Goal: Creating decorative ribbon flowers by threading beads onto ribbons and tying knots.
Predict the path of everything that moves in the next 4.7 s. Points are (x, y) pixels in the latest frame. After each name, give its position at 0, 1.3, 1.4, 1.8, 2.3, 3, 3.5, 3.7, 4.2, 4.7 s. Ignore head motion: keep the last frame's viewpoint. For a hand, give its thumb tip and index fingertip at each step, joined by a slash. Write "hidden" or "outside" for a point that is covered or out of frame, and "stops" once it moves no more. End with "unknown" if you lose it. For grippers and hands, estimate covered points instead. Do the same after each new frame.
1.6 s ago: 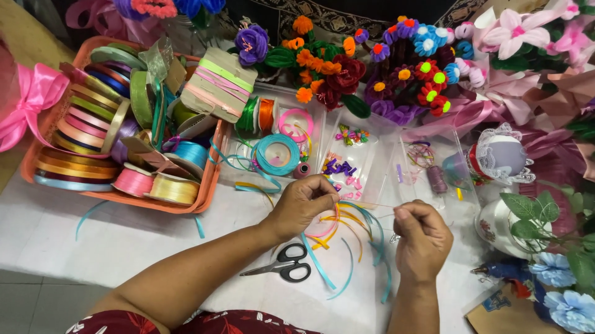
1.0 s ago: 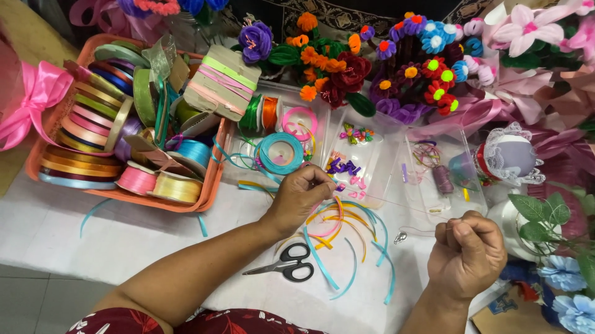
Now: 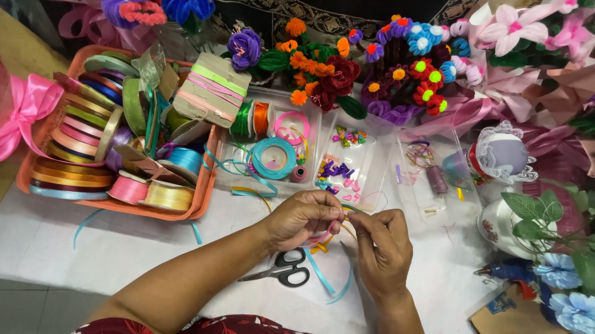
thin pink ribbon strip: (329, 230) (325, 230) (323, 229) (329, 229) (333, 222) (333, 226) (334, 222) (334, 222) (330, 227) (345, 225)
sewing needle with pink thread: (346, 214) (344, 215) (345, 215) (345, 214) (342, 213) (338, 211) (426, 217) (432, 219) (349, 219) (350, 226)
left hand: (338, 213)/(339, 215) (340, 214)/(336, 215) (340, 214)/(335, 215) (342, 213)/(336, 217) (334, 203)/(330, 207) (336, 207)/(333, 211) (334, 201)/(330, 205) (332, 198)/(329, 204) (342, 217)/(337, 221) (346, 224)/(344, 227)
right hand: (356, 220)/(354, 211) (350, 221)/(351, 211) (351, 222)/(353, 213) (350, 223)/(352, 212) (508, 236)/(509, 239) (342, 216)/(343, 208) (432, 214)/(434, 217) (441, 213)/(442, 216) (358, 226)/(359, 219) (351, 226)/(354, 227)

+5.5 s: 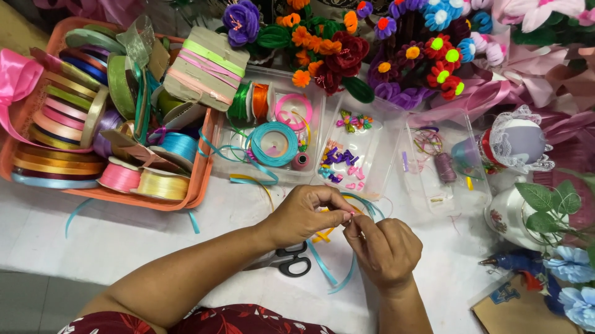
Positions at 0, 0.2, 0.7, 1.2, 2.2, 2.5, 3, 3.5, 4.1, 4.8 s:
thin pink ribbon strip: (350, 216) (350, 216) (326, 223) (347, 213) (330, 235) (327, 238) (330, 227) (342, 213) (327, 235) (325, 238)

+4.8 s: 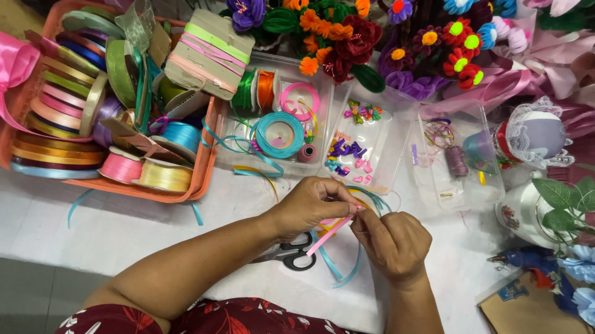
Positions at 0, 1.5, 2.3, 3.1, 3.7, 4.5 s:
thin pink ribbon strip: (333, 232) (342, 234) (339, 231) (344, 216) (342, 217) (340, 221)
left hand: (357, 209)/(357, 207) (359, 205)/(358, 208) (359, 208)/(357, 210) (353, 199)/(351, 203) stops
right hand: (358, 211)/(364, 212) (365, 206)/(369, 210) (372, 214)/(372, 209) (367, 211)/(366, 204) (367, 210)/(364, 204) (360, 207)/(359, 203)

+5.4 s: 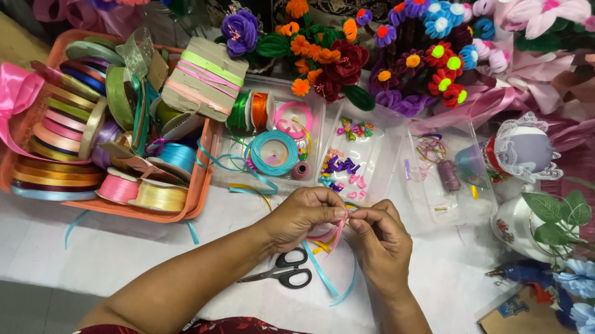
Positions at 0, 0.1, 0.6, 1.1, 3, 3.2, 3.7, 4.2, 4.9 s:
thin pink ribbon strip: (338, 232) (338, 232) (333, 235) (328, 236) (325, 223) (330, 237) (334, 237) (334, 236) (327, 241)
sewing needle with pink thread: (349, 215) (348, 215) (346, 218) (350, 216) hidden (405, 223) (350, 227) stops
left hand: (345, 213)/(343, 211) (345, 212)/(342, 210) (345, 218)/(340, 216) (344, 215)/(340, 214) (328, 189)/(329, 186) (339, 214)/(340, 214) (342, 221)/(343, 222) stops

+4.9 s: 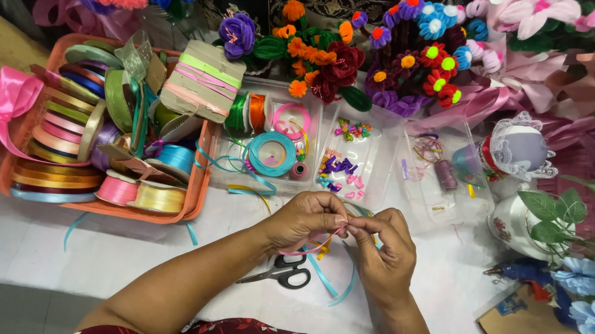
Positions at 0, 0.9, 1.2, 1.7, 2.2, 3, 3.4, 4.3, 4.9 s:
thin pink ribbon strip: (327, 239) (331, 246) (330, 239) (314, 218) (307, 211) (316, 255) (337, 230) (331, 250) (324, 251)
sewing needle with pink thread: (347, 223) (343, 219) (407, 226) hidden hidden hidden hidden (356, 248) (355, 247)
left hand: (344, 221)/(344, 220) (346, 217)/(343, 216) (344, 212)/(339, 213) (323, 187)/(323, 186) (318, 180)/(317, 180) (341, 231)/(340, 233) (349, 239)/(351, 232) (351, 227)/(356, 227) (349, 226)/(354, 226)
right hand: (352, 225)/(352, 220) (349, 225)/(346, 218) (461, 234)/(465, 230) outside/(569, 305) (581, 290)/(536, 281) (349, 235)/(350, 231) (354, 234)/(357, 235) (356, 227)/(360, 232) (355, 226)/(356, 230)

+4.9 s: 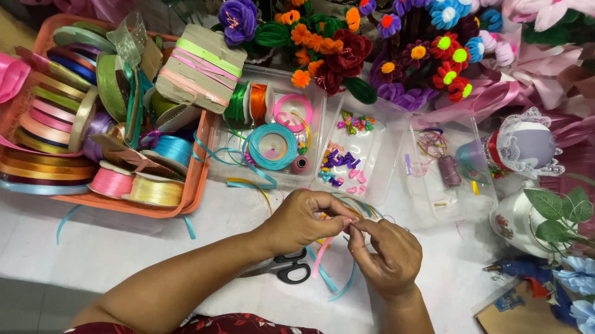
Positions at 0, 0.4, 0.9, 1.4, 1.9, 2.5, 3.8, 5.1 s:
thin pink ribbon strip: (324, 247) (320, 242) (334, 222) (326, 247) (334, 243) (330, 244) (325, 243) (336, 226)
sewing needle with pink thread: (356, 243) hidden hidden hidden hidden (358, 223) hidden (353, 216)
left hand: (350, 221)/(355, 221) (348, 221)/(353, 220) (346, 222)/(351, 221) (350, 222)/(352, 221) (355, 226)/(357, 222) (352, 220)/(353, 216) (348, 221)/(348, 220) (343, 209)/(344, 207)

